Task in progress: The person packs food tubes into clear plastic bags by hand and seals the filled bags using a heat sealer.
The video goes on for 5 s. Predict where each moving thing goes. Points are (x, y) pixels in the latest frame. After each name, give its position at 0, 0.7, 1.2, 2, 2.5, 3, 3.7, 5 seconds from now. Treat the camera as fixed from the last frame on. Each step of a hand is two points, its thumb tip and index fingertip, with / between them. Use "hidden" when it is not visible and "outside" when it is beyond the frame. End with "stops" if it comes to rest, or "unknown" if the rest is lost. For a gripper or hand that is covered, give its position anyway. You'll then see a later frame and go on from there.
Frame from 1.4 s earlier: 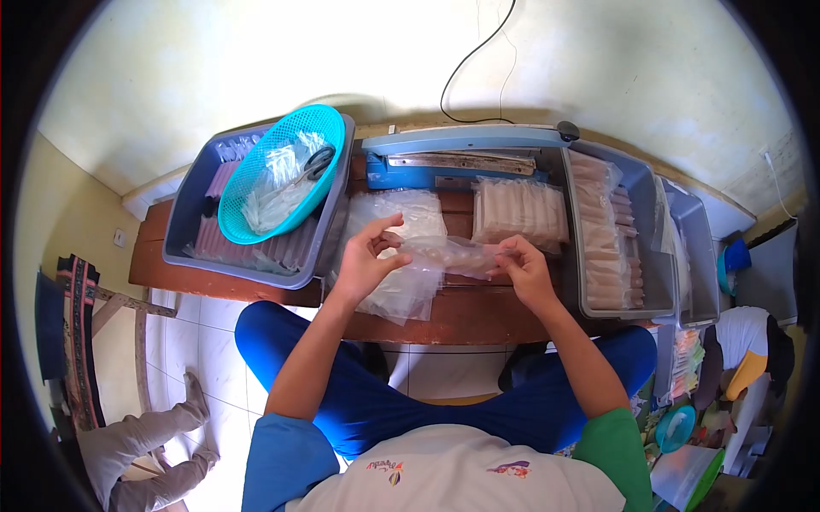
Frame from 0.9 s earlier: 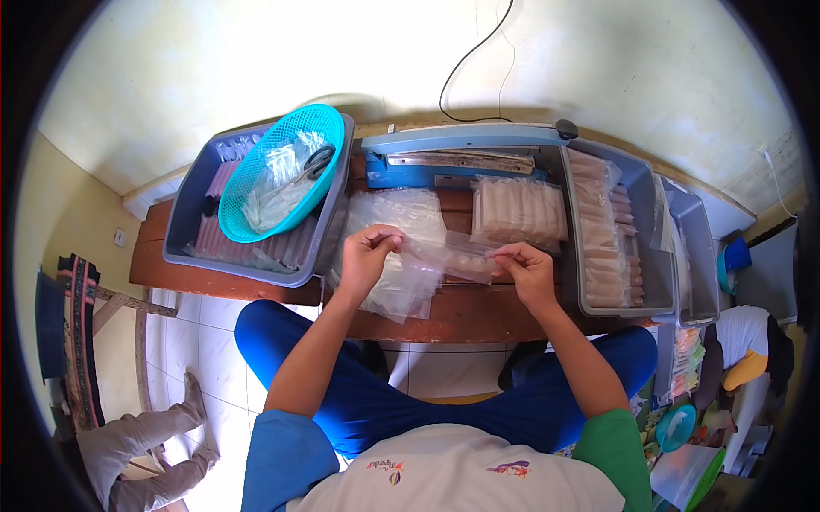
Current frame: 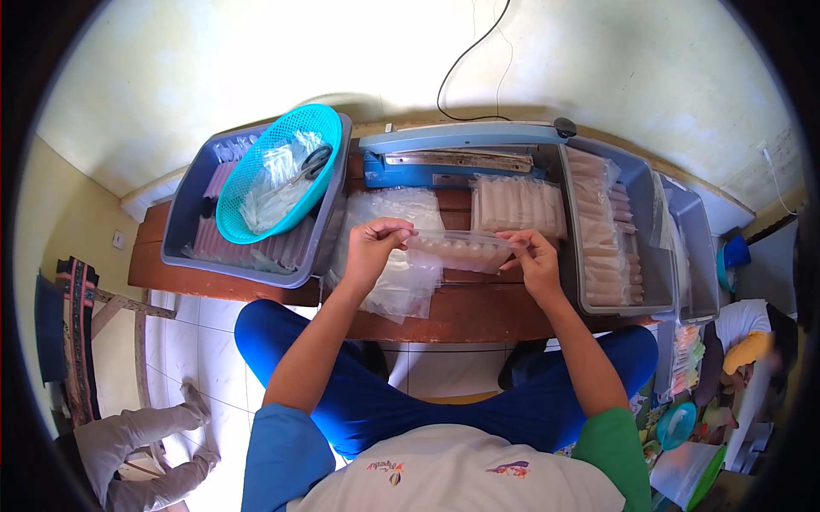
clear plastic bag of food tubes: (459, 251) (457, 251) (461, 255) (462, 255) (463, 252) (463, 249) (464, 249) (488, 192)
left hand: (407, 232)/(410, 227) (406, 233)/(408, 229) (409, 242)/(409, 223) (417, 250)/(419, 241) (413, 243)/(419, 236) (409, 236)/(415, 233) (407, 210)/(417, 216) (448, 153)/(445, 154)
right hand: (513, 241)/(507, 239) (504, 253)/(502, 237) (505, 251)/(503, 247) (501, 258)/(503, 244) (508, 249)/(503, 245) (520, 243)/(510, 239) (524, 223)/(515, 229) (532, 162)/(528, 168)

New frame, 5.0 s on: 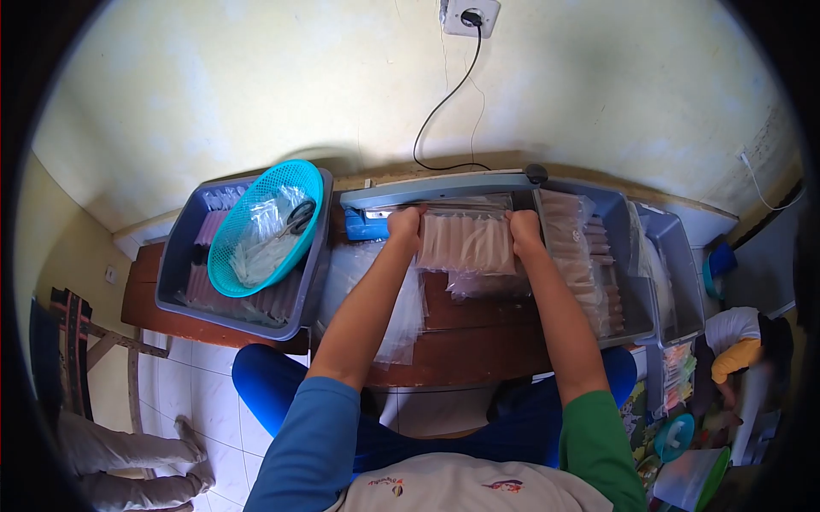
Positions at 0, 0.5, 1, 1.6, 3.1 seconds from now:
left hand: (425, 205)/(422, 205) (421, 206)/(418, 205) (415, 199)/(415, 216) (432, 212)/(443, 216) (436, 214)/(445, 216)
right hand: (506, 208)/(503, 214) (503, 201)/(506, 204) (503, 201)/(504, 203) (505, 200)/(508, 202) (427, 185)/(415, 186)

